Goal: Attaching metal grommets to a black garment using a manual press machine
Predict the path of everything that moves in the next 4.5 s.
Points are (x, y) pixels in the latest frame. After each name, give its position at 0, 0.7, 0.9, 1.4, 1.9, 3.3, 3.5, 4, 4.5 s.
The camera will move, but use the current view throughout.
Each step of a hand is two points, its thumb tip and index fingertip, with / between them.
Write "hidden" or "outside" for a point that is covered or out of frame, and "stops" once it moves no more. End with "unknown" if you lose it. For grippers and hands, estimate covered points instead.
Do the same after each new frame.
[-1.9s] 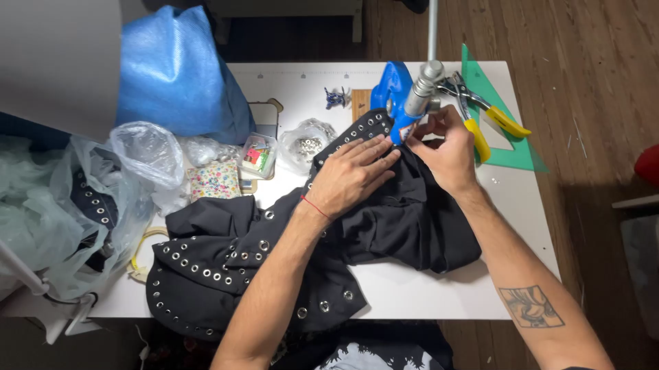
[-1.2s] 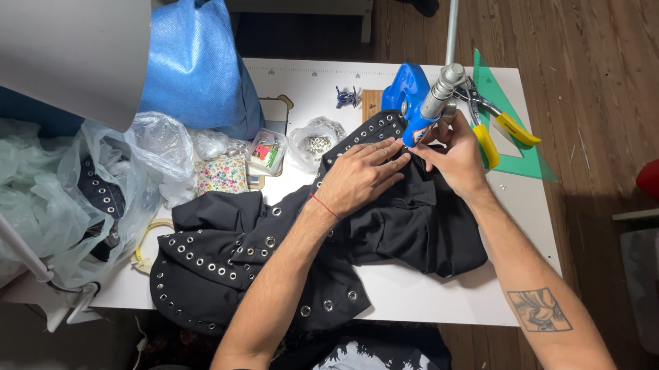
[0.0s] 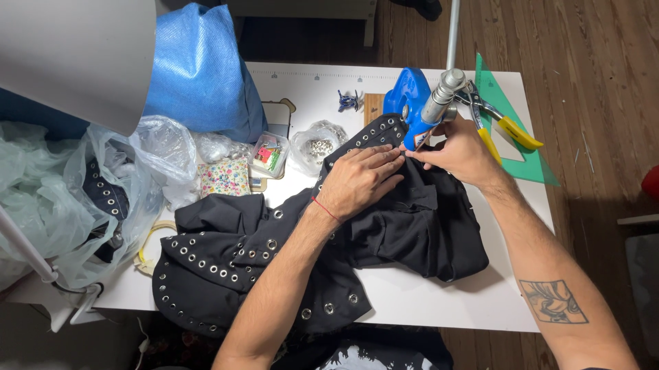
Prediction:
right hand: (412, 151)/(424, 124) (418, 153)/(425, 123) (417, 151)/(426, 130) (414, 150)/(417, 144) stops

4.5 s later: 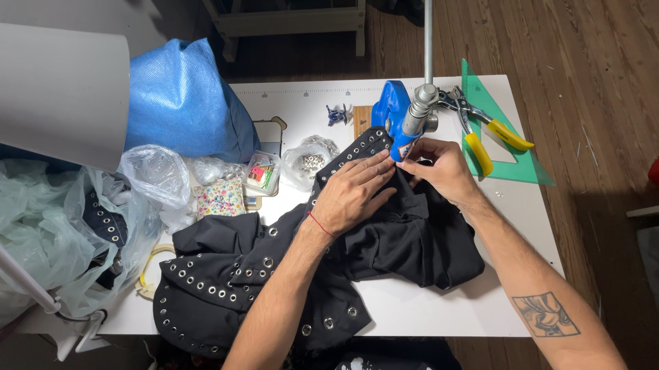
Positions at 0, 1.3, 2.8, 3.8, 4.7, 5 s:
metal press lever with blue grip: (428, 36) (428, 36) (428, 36) (428, 36) (469, 71) (499, 96)
left hand: (396, 187)/(395, 172) (394, 185)/(389, 180) (396, 185)/(384, 186) (399, 187)/(395, 170) stops
right hand: (400, 162)/(404, 159) (397, 168)/(398, 155) (399, 170)/(393, 148) (401, 163)/(396, 145) unknown

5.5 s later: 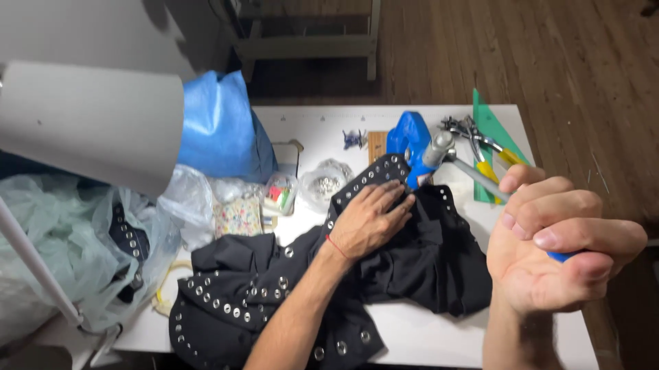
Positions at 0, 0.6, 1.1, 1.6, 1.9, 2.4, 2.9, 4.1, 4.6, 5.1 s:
black garment with metal grommets: (348, 272) (351, 268) (347, 264) (353, 272) (358, 281) (358, 310) (351, 296) (350, 286) stops
metal press lever with blue grip: (499, 192) (446, 46) (446, 46) (446, 46) (446, 46) (446, 46) hidden hidden hidden hidden
left hand: (410, 211)/(412, 194) (410, 206)/(414, 190) (414, 208)/(417, 194) (422, 217)/(424, 210) (421, 234)/(419, 180) (387, 276)/(381, 278) (340, 369)/(338, 364) outside/(364, 323) outside/(354, 349) outside/(352, 348)
right hand: (599, 263)/(556, 237) (447, 81)/(436, 66) (415, 171)/(426, 169) (422, 175)/(422, 182) (418, 218)/(419, 226) (490, 324)/(488, 320) outside outside/(398, 351) outside/(396, 348) outside/(393, 348)

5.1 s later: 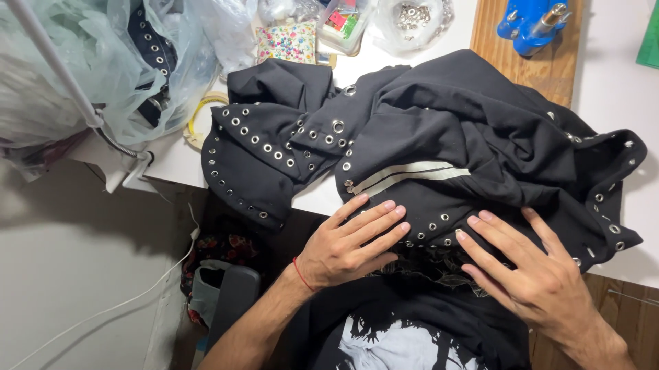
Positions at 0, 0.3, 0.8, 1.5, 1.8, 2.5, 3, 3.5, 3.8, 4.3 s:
left hand: (400, 252)/(408, 226) (396, 248)/(406, 225) (394, 243)/(407, 225) (394, 239)/(407, 224) (397, 240)/(407, 227) (403, 278)/(401, 268) (402, 285)/(408, 256) (407, 268)/(434, 264) (397, 277)/(424, 275) (394, 271)/(403, 267)
right hand: (469, 263)/(460, 235) (470, 263)/(461, 236) (472, 261)/(462, 235) (486, 259)/(489, 235) (485, 262)/(485, 241) (467, 272)/(471, 235) (464, 299)/(469, 251) (470, 296)/(477, 238) (477, 286)/(508, 222) (577, 269)/(572, 259)

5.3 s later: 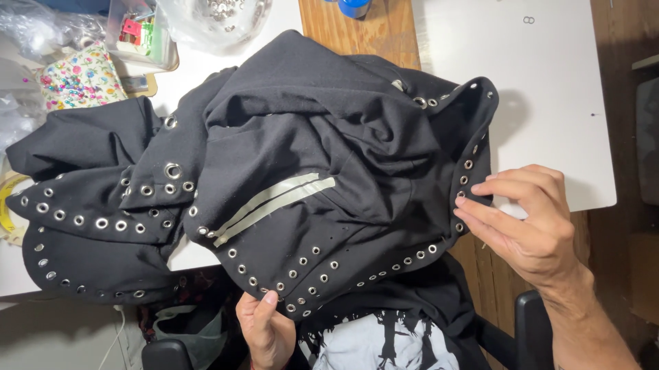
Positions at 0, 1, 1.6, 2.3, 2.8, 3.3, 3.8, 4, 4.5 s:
black garment with metal grommets: (273, 175) (275, 167) (284, 175) (265, 177) (263, 178) (276, 171) (268, 176) (268, 175) (260, 166)
left hand: (271, 293)/(277, 271) (310, 331)/(297, 322) (419, 142)/(402, 45) (352, 153)/(351, 151) (302, 139)/(297, 154) (230, 171)/(237, 169) (234, 290)/(220, 279) (277, 282)/(262, 267) (247, 333)/(245, 329)
right hand: (456, 204)/(461, 201) (470, 127)/(496, 98) (472, 64)/(468, 62) (450, 189)/(448, 180) (441, 245)/(429, 243) (510, 195)/(520, 178) (396, 287)/(393, 275) (349, 310)/(343, 297) (278, 258)/(254, 219)

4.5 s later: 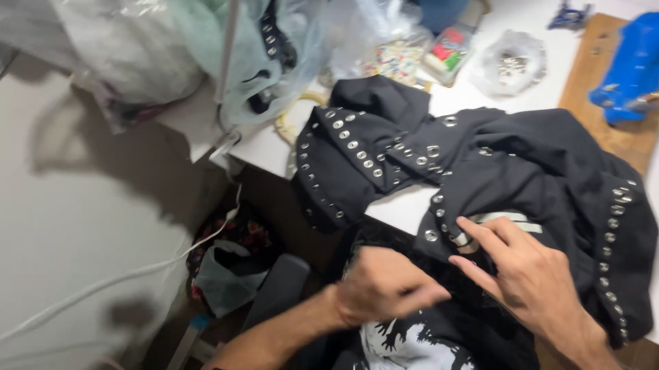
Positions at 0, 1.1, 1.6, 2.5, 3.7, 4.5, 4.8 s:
black garment with metal grommets: (474, 185) (459, 195) (462, 193) (453, 180) (452, 181) (457, 175) (463, 172)
left hand: (443, 292)/(431, 289) (264, 208)/(272, 230) (341, 227)/(351, 219) (399, 225)/(395, 191) (397, 223)/(399, 194) (446, 253)/(452, 217) (342, 135)/(364, 112)
right hand: (457, 257)/(460, 218) (548, 218)/(525, 219) (531, 234)/(515, 227) (534, 237)/(498, 216) (532, 248)/(504, 229) (502, 259)/(507, 235) (553, 212)/(570, 199)

